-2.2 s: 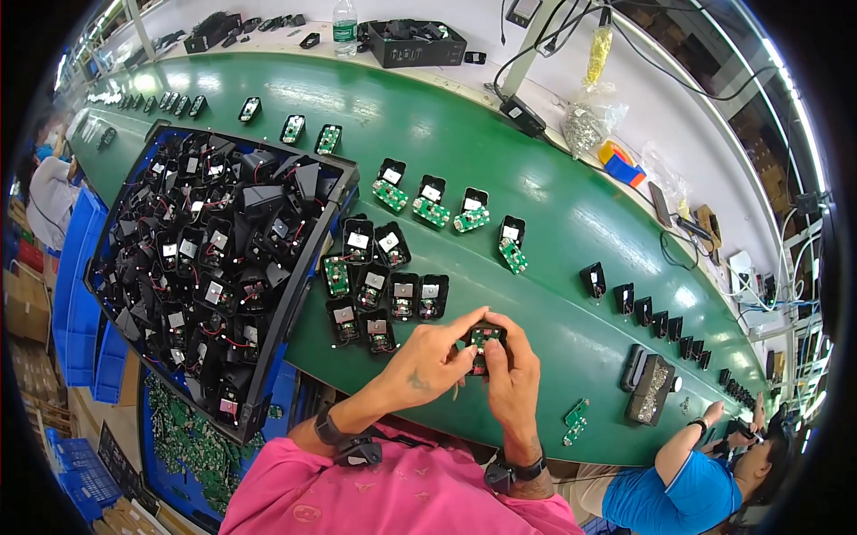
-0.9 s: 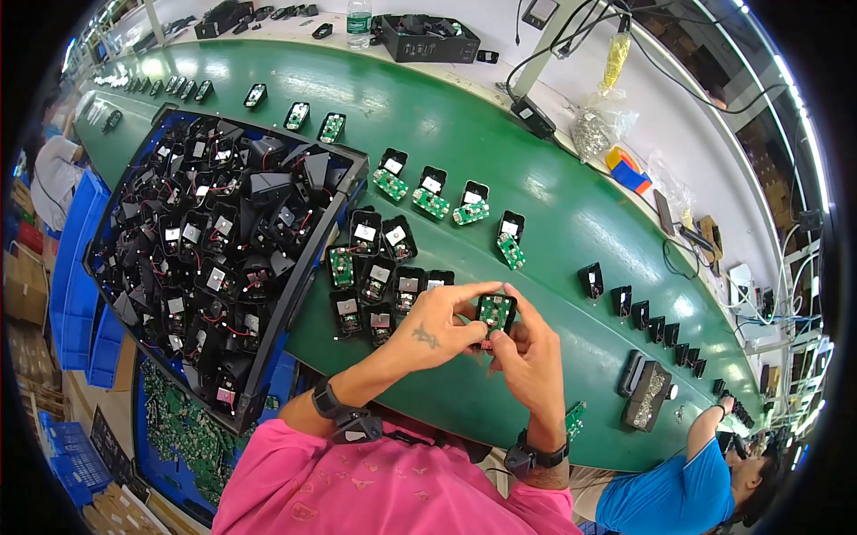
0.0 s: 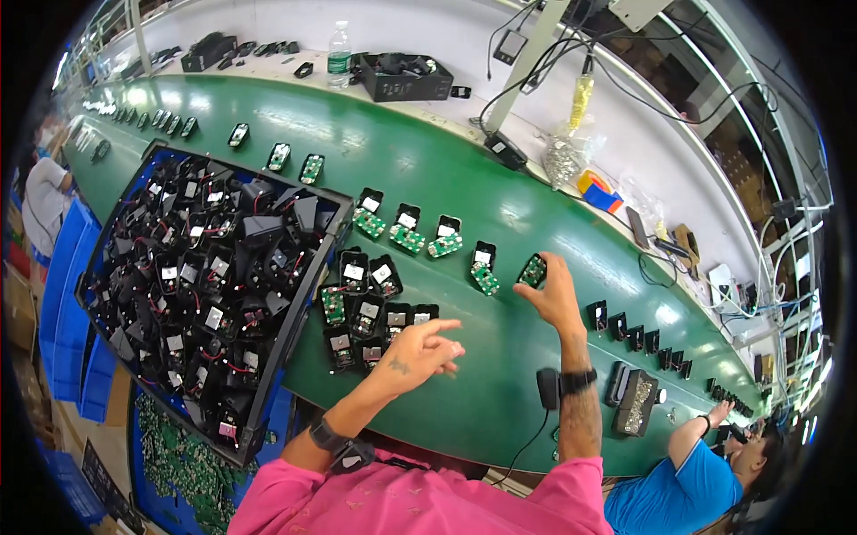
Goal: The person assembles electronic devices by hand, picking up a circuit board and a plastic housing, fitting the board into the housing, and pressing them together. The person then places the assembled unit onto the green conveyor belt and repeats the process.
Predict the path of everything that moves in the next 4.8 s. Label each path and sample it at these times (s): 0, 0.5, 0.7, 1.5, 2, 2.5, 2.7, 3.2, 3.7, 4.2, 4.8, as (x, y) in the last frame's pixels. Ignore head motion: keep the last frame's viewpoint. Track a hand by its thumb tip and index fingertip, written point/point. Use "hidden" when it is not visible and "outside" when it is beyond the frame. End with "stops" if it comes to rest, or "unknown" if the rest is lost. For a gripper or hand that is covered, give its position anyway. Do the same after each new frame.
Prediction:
black housing with green circuit board: (533, 272) (521, 255) stops
black housing with green circuit board: (368, 214) (368, 214) (375, 213) (465, 260) (527, 365) (543, 371) stops
black housing with green circuit board: (407, 229) (407, 229) (407, 229) (407, 229) (407, 229) (407, 229) (407, 229) (407, 229) (382, 226) (443, 230) (499, 365)
black housing with green circuit board: (446, 238) (446, 238) (446, 238) (446, 238) (442, 239) (438, 240) (459, 280) (469, 376) (472, 362) stops
black housing with green circuit board: (483, 269) (483, 269) (483, 269) (483, 269) (483, 269) (474, 260) (470, 256) (482, 279) (492, 365) (515, 352) (515, 352)
left hand: (456, 348)/(458, 326) (431, 386)/(440, 360) (410, 387)/(420, 360) (384, 370)/(392, 340) (431, 244)/(456, 200) (421, 244)/(425, 211) (436, 297)/(439, 255) (447, 369)/(458, 330) (356, 227)/(390, 183) (417, 245)/(428, 205) (495, 387)/(497, 331)
right hand: (517, 289)/(539, 256) (444, 257)/(456, 201) (378, 236)/(382, 183) (470, 288)/(468, 239) (517, 388)/(532, 343) (460, 288)/(479, 234) (456, 278)/(472, 233) (472, 298)/(485, 269) (477, 384)/(490, 340) (495, 378)/(516, 327) (498, 377)/(497, 357)

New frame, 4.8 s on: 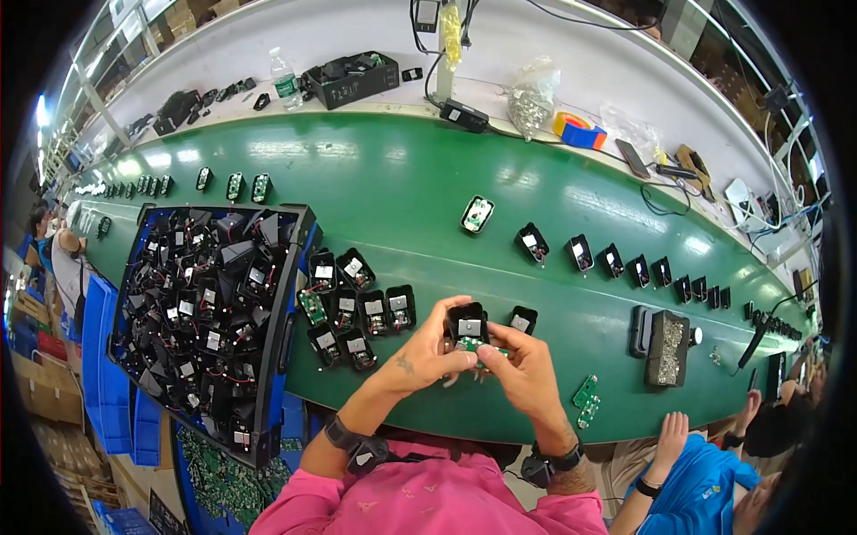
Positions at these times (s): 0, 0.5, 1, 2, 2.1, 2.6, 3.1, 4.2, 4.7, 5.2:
black housing with green circuit board: (469, 333) (470, 344) (469, 345) (467, 350) (466, 354) (470, 357) (470, 361) (479, 363) (479, 373) (475, 359)
left hand: (477, 358)/(475, 298) (467, 362)/(472, 315) (467, 365)/(470, 319) (456, 376)/(461, 305) (454, 381)/(464, 310) (459, 386)/(471, 314) (463, 379)/(475, 319) (472, 366)/(478, 324) (469, 372)/(479, 326) (464, 368)/(474, 332)
right hand: (485, 347)/(484, 326) (491, 355)/(496, 340) (479, 363)/(475, 360) (485, 377)/(487, 376) (483, 381)/(486, 377) (483, 385)/(488, 381) (482, 381)/(484, 378) (495, 380)/(490, 386) (491, 381)/(490, 389) (495, 366)/(498, 363)

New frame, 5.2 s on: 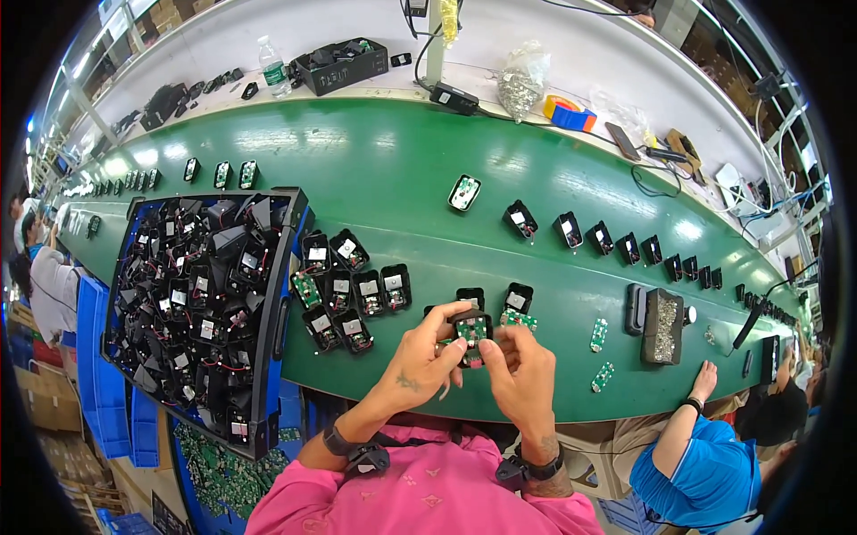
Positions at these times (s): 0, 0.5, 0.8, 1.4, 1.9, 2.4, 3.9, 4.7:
black housing with green circuit board: (517, 308) (517, 308) (517, 308) (513, 314) (489, 322) (479, 323) (474, 326) (488, 339)
black housing with green circuit board: (471, 336) (473, 331) (422, 202) (410, 182) stops
left hand: (460, 345)/(469, 309) (461, 334)/(472, 298) (420, 206)/(428, 189) (451, 212)/(439, 185) (481, 343)/(489, 292) (474, 340)/(479, 296) (465, 350)/(471, 299) (475, 346)/(476, 312)
right hand: (491, 343)/(495, 340) (480, 326)/(485, 291) (553, 295)/(554, 293) (527, 308)/(530, 312) (510, 321)/(512, 323) (501, 337)/(506, 329) (488, 347)/(489, 347) (509, 356)/(504, 358)

